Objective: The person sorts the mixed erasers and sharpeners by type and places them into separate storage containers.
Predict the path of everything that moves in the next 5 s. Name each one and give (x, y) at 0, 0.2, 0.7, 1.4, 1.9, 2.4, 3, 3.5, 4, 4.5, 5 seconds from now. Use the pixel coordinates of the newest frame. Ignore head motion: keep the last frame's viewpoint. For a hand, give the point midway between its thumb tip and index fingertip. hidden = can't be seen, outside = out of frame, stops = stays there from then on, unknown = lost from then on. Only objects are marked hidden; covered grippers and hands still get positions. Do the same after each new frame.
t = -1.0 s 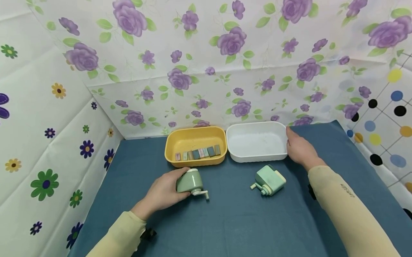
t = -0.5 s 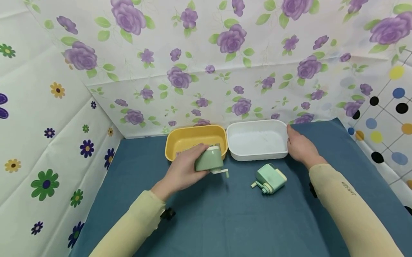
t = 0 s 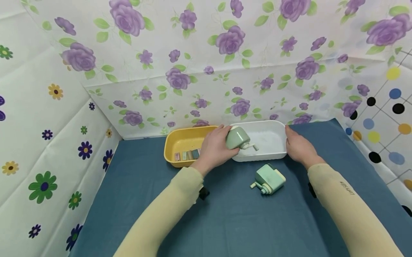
sage green hand-crank pencil sharpener: (237, 138) (244, 134) (252, 139) hidden hidden hidden hidden (238, 144) stops
left hand: (233, 138) (239, 134) (249, 139) (250, 142) (240, 140) (245, 138) (250, 140) (266, 149) (275, 172) (271, 175) (271, 176)

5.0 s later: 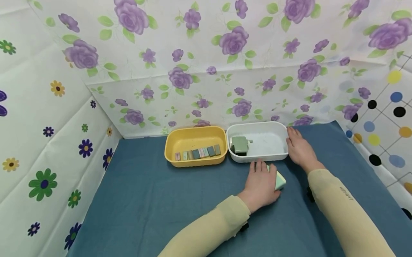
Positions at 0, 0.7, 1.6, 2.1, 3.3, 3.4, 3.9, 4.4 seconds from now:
mint and cream hand-crank pencil sharpener: (278, 181) (276, 184) (277, 187) (280, 186) (278, 145) (275, 143) (270, 140) (270, 142)
left hand: (272, 177) (268, 181) (271, 185) (276, 181) (273, 141) (271, 140) (265, 137) (267, 139)

